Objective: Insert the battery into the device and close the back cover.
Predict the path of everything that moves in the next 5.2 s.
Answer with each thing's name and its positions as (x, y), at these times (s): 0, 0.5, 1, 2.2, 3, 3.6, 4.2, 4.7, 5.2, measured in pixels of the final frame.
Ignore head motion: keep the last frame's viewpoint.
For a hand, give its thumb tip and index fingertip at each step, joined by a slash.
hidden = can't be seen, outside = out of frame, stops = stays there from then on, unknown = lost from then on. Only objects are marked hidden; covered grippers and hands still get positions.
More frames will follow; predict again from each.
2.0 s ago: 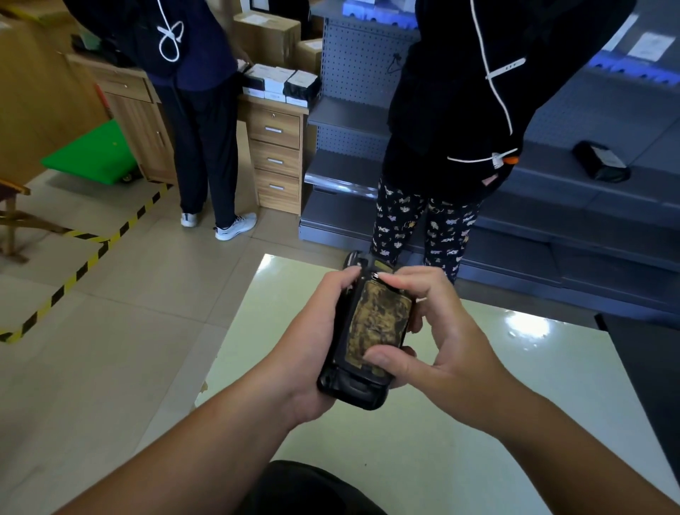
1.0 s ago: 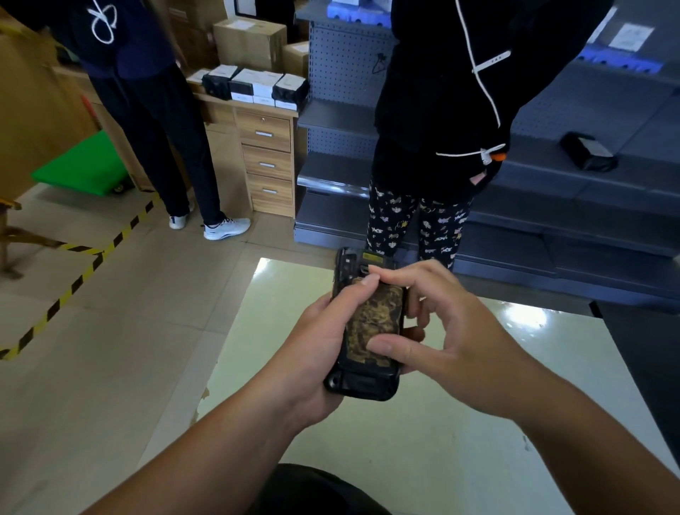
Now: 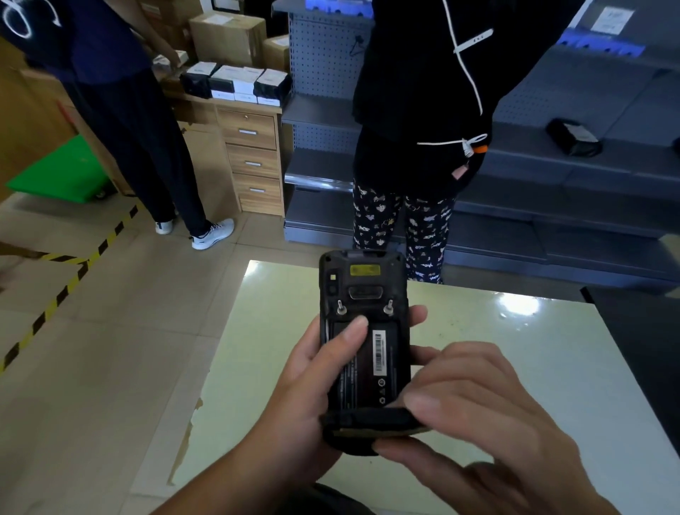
black handheld scanner: (364, 348) (365, 343) (362, 345) (344, 337) (387, 326) (405, 348) (377, 345) (376, 357) (369, 353)
back cover with mottled brown patch: (376, 422) (402, 404) (501, 310) (409, 337) (494, 324) (496, 360) (499, 397) (485, 347) (493, 395)
flat black battery with barcode label: (365, 364) (365, 346) (363, 345) (343, 340) (384, 326) (401, 377) (378, 361) (384, 326) (370, 340)
left hand: (366, 319)/(394, 302) (394, 352)/(393, 300) (374, 322)/(393, 315) (353, 317)/(360, 308) (460, 340)/(472, 318) (463, 393)/(441, 307) (336, 271)/(421, 284) (344, 278)/(421, 314) (354, 281)/(408, 346)
right hand: (375, 424)/(387, 401) (369, 446)/(369, 383) (502, 297)/(501, 294) (353, 374)/(360, 327) (429, 335)/(402, 334) unknown

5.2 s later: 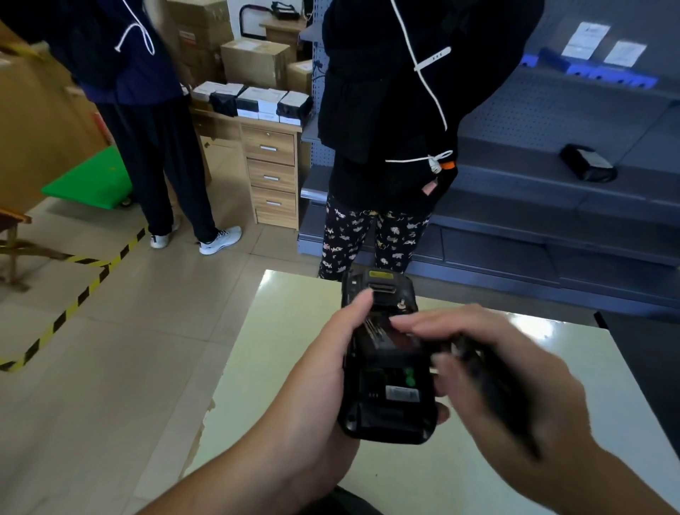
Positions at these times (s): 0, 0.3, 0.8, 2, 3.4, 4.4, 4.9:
black handheld scanner: (385, 353) (382, 354) (383, 353) (394, 337) (385, 351) (397, 347) (405, 348)
back cover with mottled brown patch: (497, 393) (467, 452) (465, 371) (425, 326) (388, 357) (398, 359) (407, 363)
flat black battery with barcode label: (387, 340) (381, 356) (382, 359) hidden hidden hidden hidden
left hand: (372, 288)/(421, 346) (410, 332)/(411, 321) (393, 328)/(408, 323) (349, 273)/(423, 297) (383, 297)/(408, 309) (393, 311)/(411, 314) (399, 313)/(413, 309)
right hand: (427, 349)/(411, 326) (425, 376)/(401, 360) (403, 409)/(405, 332) (398, 321)/(435, 268) (382, 363)/(386, 314) (409, 316)/(393, 297) (435, 317)/(411, 290)

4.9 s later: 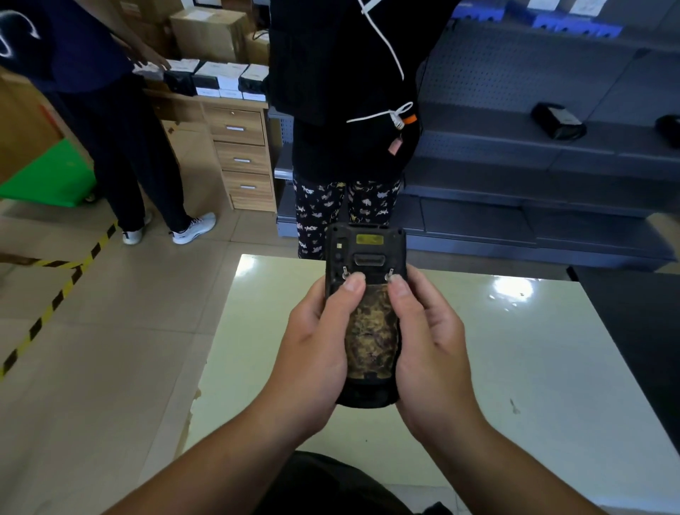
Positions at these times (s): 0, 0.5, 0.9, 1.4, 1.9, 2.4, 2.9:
black handheld scanner: (368, 315) (357, 315) (353, 315) (353, 329) (336, 326) (328, 338) (314, 356)
back cover with mottled brown patch: (371, 330) (361, 330) (359, 328) (355, 341) (337, 330) (325, 340) hidden
left hand: (359, 281)/(376, 276) (346, 277)/(366, 285) (339, 280)/(346, 277) (327, 298)/(346, 297) (304, 274)/(331, 265) (292, 303)/(303, 291) (259, 357)/(254, 338)
right hand: (394, 281)/(371, 257) (376, 278)/(357, 278) (373, 291)/(355, 308) (376, 304)/(350, 302) (314, 309)/(336, 250) (301, 329)/(323, 294) (296, 351)/(319, 325)

